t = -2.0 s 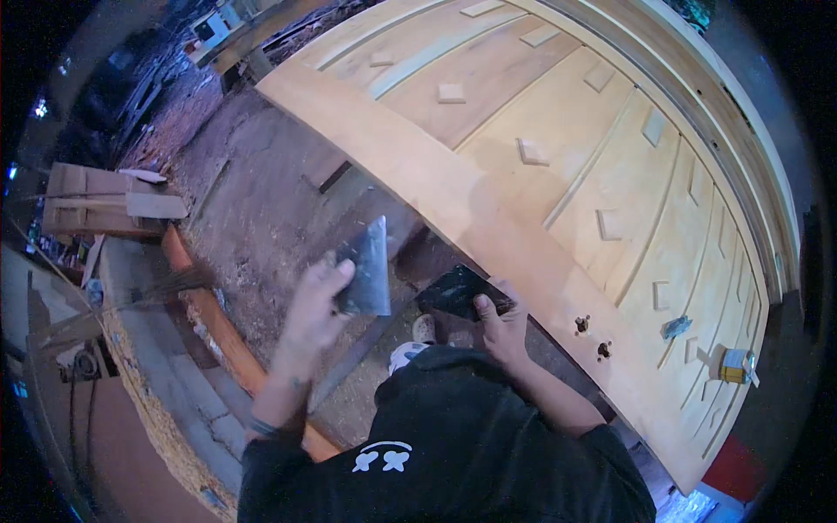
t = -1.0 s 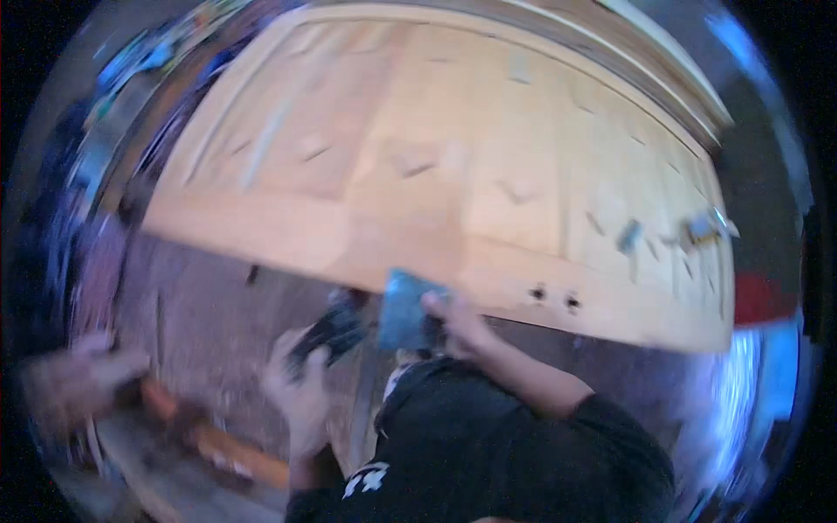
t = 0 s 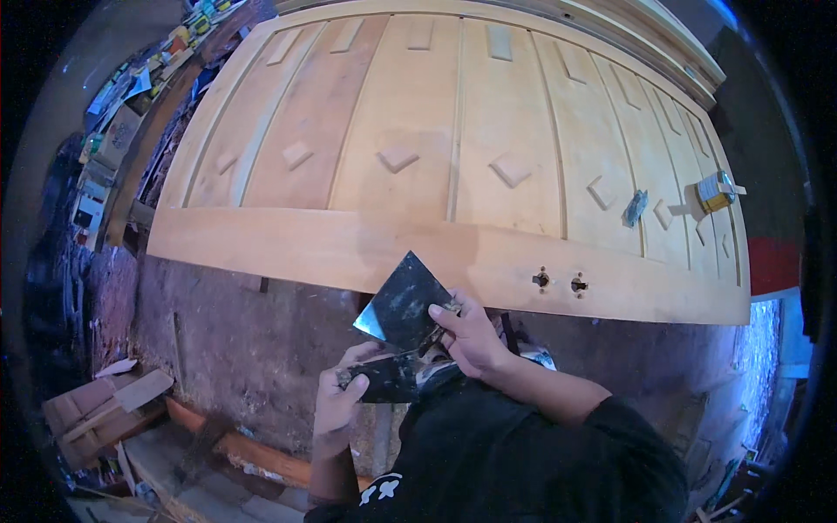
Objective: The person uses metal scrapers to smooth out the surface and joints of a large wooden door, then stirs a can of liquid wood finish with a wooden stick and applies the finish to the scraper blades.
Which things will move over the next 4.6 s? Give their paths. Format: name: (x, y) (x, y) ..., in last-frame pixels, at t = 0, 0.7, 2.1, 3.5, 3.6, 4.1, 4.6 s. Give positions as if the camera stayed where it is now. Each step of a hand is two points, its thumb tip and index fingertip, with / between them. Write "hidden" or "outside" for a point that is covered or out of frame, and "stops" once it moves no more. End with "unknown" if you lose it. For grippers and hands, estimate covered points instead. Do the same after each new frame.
smaller metal scraper blade: (386, 379) (436, 310) (498, 276) (435, 156) (436, 156) (434, 149) (437, 117)
larger metal scraper blade: (405, 305) (430, 256) (515, 237) (602, 319) stops
left hand: (370, 375)/(380, 355) (414, 298)/(418, 292) (486, 256)/(487, 252) (429, 140)/(418, 142) (428, 140)/(418, 143) (427, 134)/(428, 136) (429, 103)/(427, 104)
right hand: (433, 307)/(430, 296) (736, 274)/(720, 263) (540, 252)/(522, 257) (624, 315)/(616, 313) stops

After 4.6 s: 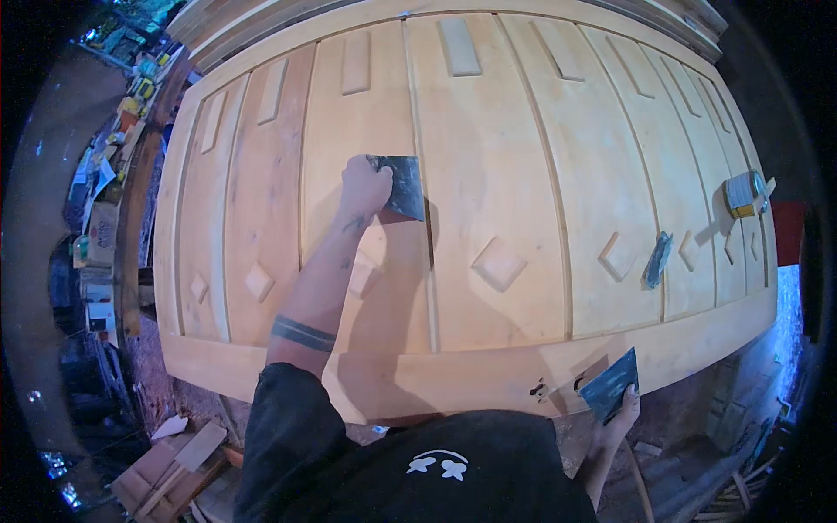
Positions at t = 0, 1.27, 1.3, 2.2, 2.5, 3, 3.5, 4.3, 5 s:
smaller metal scraper blade: (399, 186) (392, 149) (391, 136) (396, 78) (374, 52) (532, 325) (512, 360) (529, 413) (515, 422)
larger metal scraper blade: (611, 386) (611, 383) (611, 382) (609, 390) (614, 385) (565, 302) (597, 359) (533, 369) (507, 388)
yellow can of wood finish: (743, 195) (743, 195) (743, 195) (743, 195) (743, 195) (743, 195) (743, 195) (743, 195) (729, 185)
round metal can lid: (758, 192) (758, 192) (758, 192) (758, 192) (758, 192) (758, 192) (758, 192) (758, 192) (743, 174)
flat wooden stirring stick: (765, 192) (765, 192) (765, 192) (765, 192) (765, 192) (765, 192) (765, 192) (765, 192) (739, 179)
left hand: (383, 171)/(382, 169) (388, 145)/(389, 142) (385, 130)/(386, 128) (386, 68)/(383, 68) (363, 47)/(370, 42) (482, 341)/(511, 332) (488, 375)/(505, 366) (517, 417)/(515, 406) (502, 427)/(506, 427)
right hand: (634, 386)/(627, 374) (636, 385)/(627, 375) (637, 385)/(628, 376) (630, 387)/(621, 386) (634, 388)/(625, 377) (594, 309)/(582, 297) (629, 359)/(619, 346) (741, 243)/(767, 210) (747, 205)/(741, 149)

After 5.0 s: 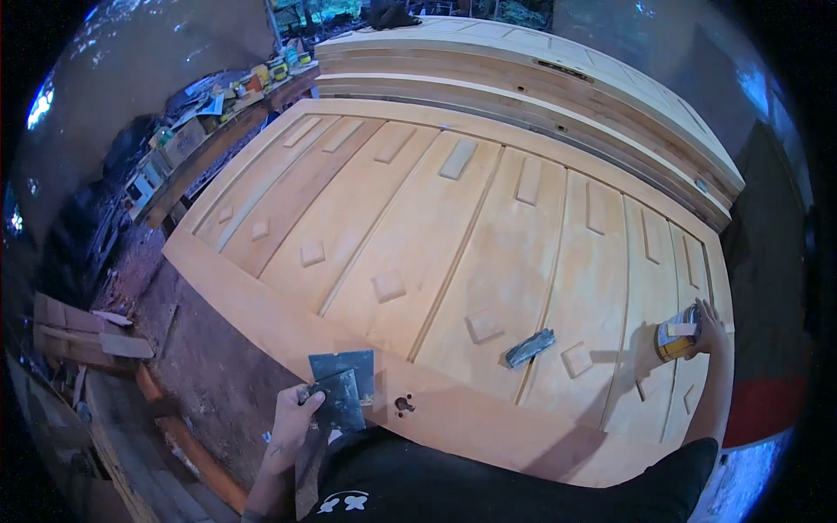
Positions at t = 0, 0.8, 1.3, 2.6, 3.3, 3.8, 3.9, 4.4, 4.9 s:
smaller metal scraper blade: (336, 400) (327, 363) (327, 364) (322, 365) stops
larger metal scraper blade: (345, 367) (349, 345) (347, 348) (349, 342) (350, 345) (347, 344) (348, 345) (346, 342) (351, 351)
yellow can of wood finish: (677, 336) (598, 344) (487, 283) (474, 271) (470, 268) stops
round metal can lid: (694, 323) (618, 325) (499, 266) (481, 248) (482, 245) (469, 249) (473, 249) (541, 274) (601, 446)
flat wooden stirring stick: (689, 328) (615, 323) (504, 270) (485, 252) (481, 247) (475, 243) (477, 241) (548, 257) (601, 460)
left hand: (324, 395)/(327, 398) (317, 363)/(322, 360) (314, 354)/(321, 354) stops
right hand: (694, 358)/(700, 299) (608, 373)/(634, 306) (495, 314)/(517, 245) (462, 276)/(500, 229) (471, 265)/(498, 230) (461, 268)/(480, 229) (462, 267)/(481, 225) (535, 289)/(560, 246) (597, 438)/(621, 430)

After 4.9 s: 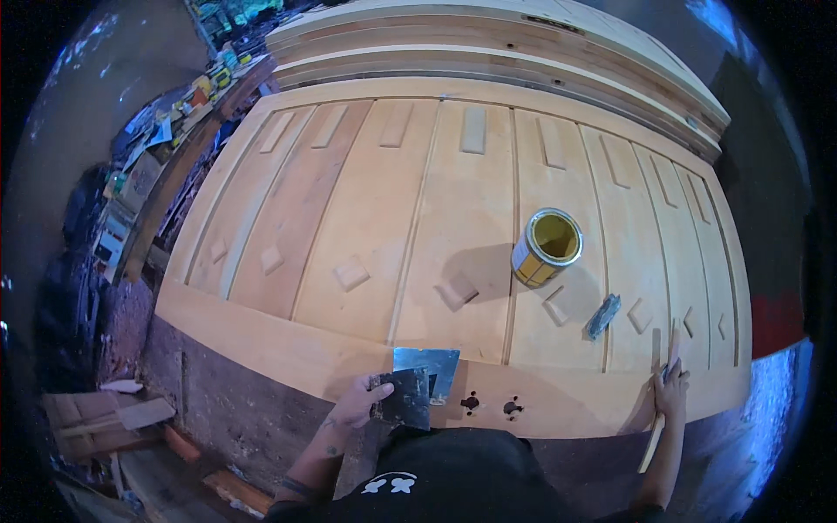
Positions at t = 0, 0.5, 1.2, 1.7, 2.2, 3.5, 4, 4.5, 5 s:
smaller metal scraper blade: (404, 399) (433, 376) (467, 336) (557, 357) (627, 457) (635, 412) (576, 370) (556, 379) (557, 392)
larger metal scraper blade: (429, 367) (457, 339) (518, 325) (582, 341) (654, 447) (667, 386) (598, 325) (586, 329) (571, 341)
flat wooden stirring stick: (664, 392) (663, 387) (663, 387) (663, 387) (663, 387) (564, 247) (493, 213) (574, 266) (556, 270)
left hand: (390, 387)/(400, 382) (413, 364)/(421, 355) (454, 330)/(463, 322) (536, 366)/(540, 365) (626, 394)/(620, 398) (594, 272)/(588, 239) (476, 275)/(466, 262) (570, 320)/(553, 308) (554, 323)/(538, 310)
right hand: (658, 375)/(674, 362) (556, 382)/(551, 361) (513, 355)/(517, 335) (555, 373)/(561, 361) (626, 464)/(634, 456) (637, 424)/(652, 407) (586, 379)/(597, 347) (570, 391)/(583, 357) (565, 392)/(572, 362)

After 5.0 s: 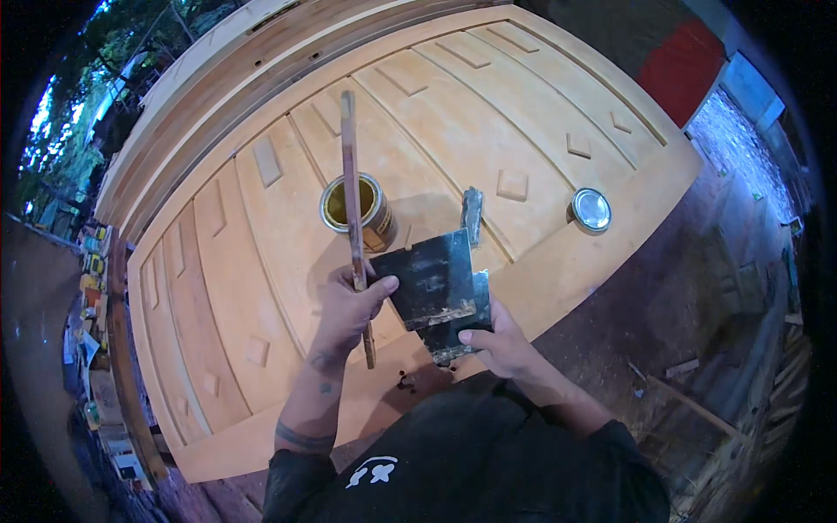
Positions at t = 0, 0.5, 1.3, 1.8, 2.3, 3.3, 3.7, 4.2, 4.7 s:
smaller metal scraper blade: (456, 329) (453, 331) (457, 324) (460, 321) (448, 336) (432, 290) (427, 289) (443, 299) (431, 310)
larger metal scraper blade: (426, 278) (415, 267) (380, 257) (368, 262) (424, 276) (404, 265) (399, 261) (415, 262) (402, 281)
flat wooden stirring stick: (356, 235) (333, 248) (296, 250) (290, 263) (350, 257) (241, 194) (228, 194) (227, 236) (207, 271)
left hand: (393, 278)/(371, 280) (381, 274)/(361, 274) (344, 264)/(325, 266) (332, 268)/(314, 271) (385, 282)/(371, 285) (252, 200)/(251, 192) (249, 200)/(250, 196) (221, 285)/(217, 255) (206, 279)/(201, 257)
right hand: (461, 326)/(453, 291) (457, 323)/(450, 302) (476, 299)/(459, 300) (482, 297)/(460, 297) (459, 317)/(451, 307) (436, 283)/(431, 275) (434, 279)/(433, 273) (447, 287)/(445, 282) (440, 304)/(434, 288)

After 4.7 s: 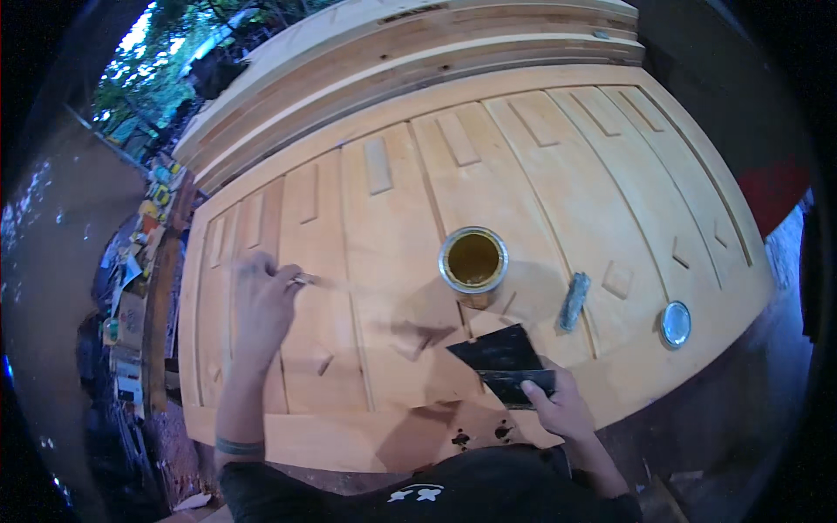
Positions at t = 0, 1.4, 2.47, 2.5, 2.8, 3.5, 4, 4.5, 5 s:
smaller metal scraper blade: (515, 388) (485, 333) (527, 399) (523, 400) (510, 402) (516, 413) (531, 422) stops
larger metal scraper blade: (497, 352) (466, 324) (522, 350) (518, 350) (500, 362) (510, 366) (527, 375) stops
flat wooden stirring stick: (294, 278) (398, 227) (393, 314) (394, 315) (381, 321) (391, 314) (397, 320) stops
left hand: (291, 286)/(292, 263) (436, 253)/(426, 245) (378, 333)/(383, 308) (379, 335)/(384, 310) (364, 341)/(369, 315) (369, 342)/(372, 315) (385, 346)/(386, 318) stops
right hand: (526, 385)/(524, 368) (502, 347)/(490, 335) (542, 389)/(539, 374) (540, 391)/(536, 378) (517, 401)/(516, 374) (527, 409)/(526, 390) (546, 413)/(545, 393) stops

